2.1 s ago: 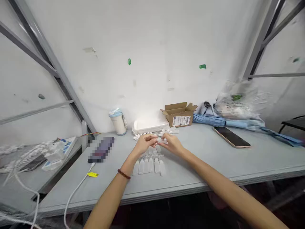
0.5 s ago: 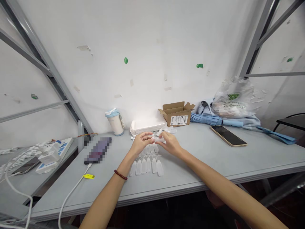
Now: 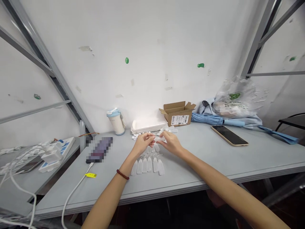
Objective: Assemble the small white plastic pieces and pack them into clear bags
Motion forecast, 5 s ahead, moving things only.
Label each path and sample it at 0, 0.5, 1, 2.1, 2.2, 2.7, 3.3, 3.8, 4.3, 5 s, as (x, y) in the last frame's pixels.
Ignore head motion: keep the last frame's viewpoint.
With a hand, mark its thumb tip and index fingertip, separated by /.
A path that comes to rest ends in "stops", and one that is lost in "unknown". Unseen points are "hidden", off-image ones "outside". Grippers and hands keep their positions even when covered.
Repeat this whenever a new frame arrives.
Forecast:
frosted white plastic piece: (157, 138) (157, 138) (157, 138) (157, 139) (157, 139) (157, 139) (155, 138) (155, 138) (164, 131) (169, 127)
left hand: (156, 137)/(155, 137) (155, 134)/(154, 140) (156, 136)/(156, 142) (156, 137)/(155, 143) (156, 137)/(155, 140) (156, 137)/(155, 145) (156, 138)/(155, 143) (157, 138)/(156, 145) (144, 134)/(146, 130) (138, 143)/(143, 141)
right hand: (157, 141)/(160, 139) (157, 140)/(160, 138) (157, 140)/(159, 138) (157, 139)/(159, 142) (156, 138)/(162, 145) (157, 140)/(158, 141) (157, 138)/(162, 144) (157, 137)/(163, 143) (161, 133)/(163, 135) (170, 128)/(169, 124)

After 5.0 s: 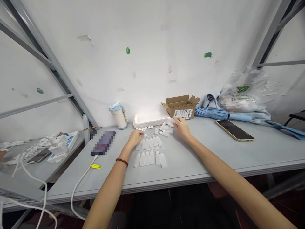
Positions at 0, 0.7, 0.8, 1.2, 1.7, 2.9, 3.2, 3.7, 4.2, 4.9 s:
frosted white plastic piece: (159, 142) (159, 142) (160, 142) (160, 141) (161, 138) (155, 133) (156, 132) stops
small white plastic cap: (144, 135) (146, 134) (147, 133) (148, 134) (146, 134) (154, 127) (155, 129) (155, 130) (156, 131) hidden
left hand: (140, 136)/(145, 135) (146, 134)/(149, 135) (146, 133)/(149, 133) (146, 134)/(151, 134) (144, 135)/(149, 134) (154, 126)/(154, 129) (156, 128)/(156, 131) (156, 128)/(157, 130) (157, 132)/(156, 130) (158, 130)/(157, 136)
right hand: (173, 123)/(172, 118) (159, 139)/(158, 142) (160, 140)/(158, 143) (164, 140)/(158, 142) (169, 139)/(158, 138) (158, 135)/(157, 136) (158, 134)/(158, 136) (161, 130)/(163, 131) stops

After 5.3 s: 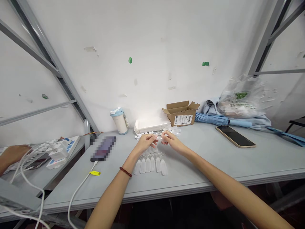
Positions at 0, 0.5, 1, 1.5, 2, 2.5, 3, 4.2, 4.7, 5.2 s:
frosted white plastic piece: (159, 138) (158, 136) (160, 137) (160, 137) (162, 136) (162, 136) (166, 131) hidden hidden hidden
frosted white plastic piece: (164, 167) (164, 167) (164, 167) (164, 167) (164, 167) (164, 167) (164, 167) (164, 167) (164, 167) (166, 155)
left hand: (159, 136)/(159, 141) (157, 134)/(154, 142) (159, 137)/(157, 136) (158, 134)/(156, 142) (159, 136)/(158, 140) (160, 136)/(158, 142) (139, 135)/(142, 135) (140, 141)/(141, 139) (141, 141)/(142, 139) (148, 137)/(147, 134)
right hand: (161, 135)/(163, 137) (161, 137)/(159, 137) (162, 136)/(166, 141) (162, 137)/(160, 137) (163, 135)/(166, 140) (163, 135)/(165, 140) (167, 132)/(165, 129) (165, 148)/(160, 149) (166, 166)/(162, 170) (164, 156)/(164, 157)

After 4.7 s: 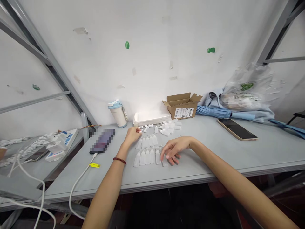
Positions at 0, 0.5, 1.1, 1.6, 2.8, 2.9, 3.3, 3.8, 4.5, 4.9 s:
frosted white plastic piece: (164, 160) (166, 148) (162, 136) (158, 135) (157, 134) (156, 134) (156, 133) (156, 133) (156, 133) (155, 130)
small white plastic cap: (141, 131) (145, 129) (151, 130) (151, 131) (155, 130) (155, 130) (156, 129) (156, 130) hidden hidden
left hand: (140, 134)/(141, 132) (148, 130)/(147, 127) (154, 132)/(152, 131) (154, 131)/(152, 130) (156, 130)/(155, 129) (156, 130)/(156, 129) (157, 130)/(156, 129) (158, 131)/(157, 132) (157, 133)/(155, 132) (154, 128)/(152, 128)
right hand: (166, 159)/(162, 163) (164, 149)/(164, 150) (165, 139)/(163, 141) (160, 139)/(155, 133) (159, 139)/(156, 141) (160, 139)/(156, 140) (158, 141)/(156, 141) (159, 141)/(156, 141) (159, 138)/(155, 138) (163, 134)/(154, 133)

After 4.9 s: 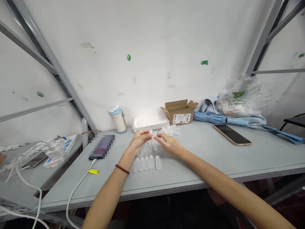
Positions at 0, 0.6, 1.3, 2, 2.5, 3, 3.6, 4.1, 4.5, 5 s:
frosted white plastic piece: (154, 135) (156, 135) (157, 135) stops
left hand: (153, 134)/(151, 133) (153, 131)/(151, 131) (155, 135)/(152, 131) (156, 135)/(153, 131) (158, 137)/(157, 135) (158, 136)/(157, 140) (158, 134)/(157, 142) (158, 137)/(156, 143) (158, 134)/(158, 138) (157, 133)/(154, 141)
right hand: (161, 140)/(154, 138) (158, 138)/(156, 134) (161, 133)/(158, 135) (161, 133)/(160, 135) (161, 133)/(160, 135) (163, 132)/(163, 137) (162, 133)/(160, 134) (162, 132)/(167, 138) (162, 132)/(162, 136) (161, 133)/(160, 136)

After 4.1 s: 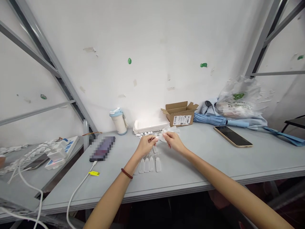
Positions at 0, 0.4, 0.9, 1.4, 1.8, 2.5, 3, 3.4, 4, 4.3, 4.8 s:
frosted white plastic piece: (161, 137) (160, 136) (159, 136) (166, 131) (167, 130) (167, 132) hidden hidden hidden hidden hidden
frosted white plastic piece: (155, 149) (155, 149) (155, 149) (155, 149) (155, 149) (155, 149) (155, 149) (156, 148) (156, 143) (154, 140) (154, 139)
small white plastic cap: hidden hidden hidden hidden hidden hidden hidden (143, 138) (148, 138) (152, 136) (152, 137)
left hand: (158, 139)/(157, 145) (158, 136)/(158, 140) (157, 135)/(154, 143) (140, 132)/(141, 135) (137, 138)/(142, 135) (136, 138)/(140, 136) (137, 141)/(139, 141) (143, 138)/(144, 139) (149, 136)/(147, 136) (152, 135)/(152, 135) (153, 137)/(153, 136)
right hand: (163, 134)/(168, 140) (162, 134)/(162, 137) (162, 135)/(160, 137) (168, 129)/(167, 128) (170, 129)/(169, 127) (169, 133)/(167, 129) (159, 147)/(158, 148) (156, 149)/(154, 151) (157, 147)/(154, 146) (157, 147)/(154, 148) (159, 143)/(156, 144)

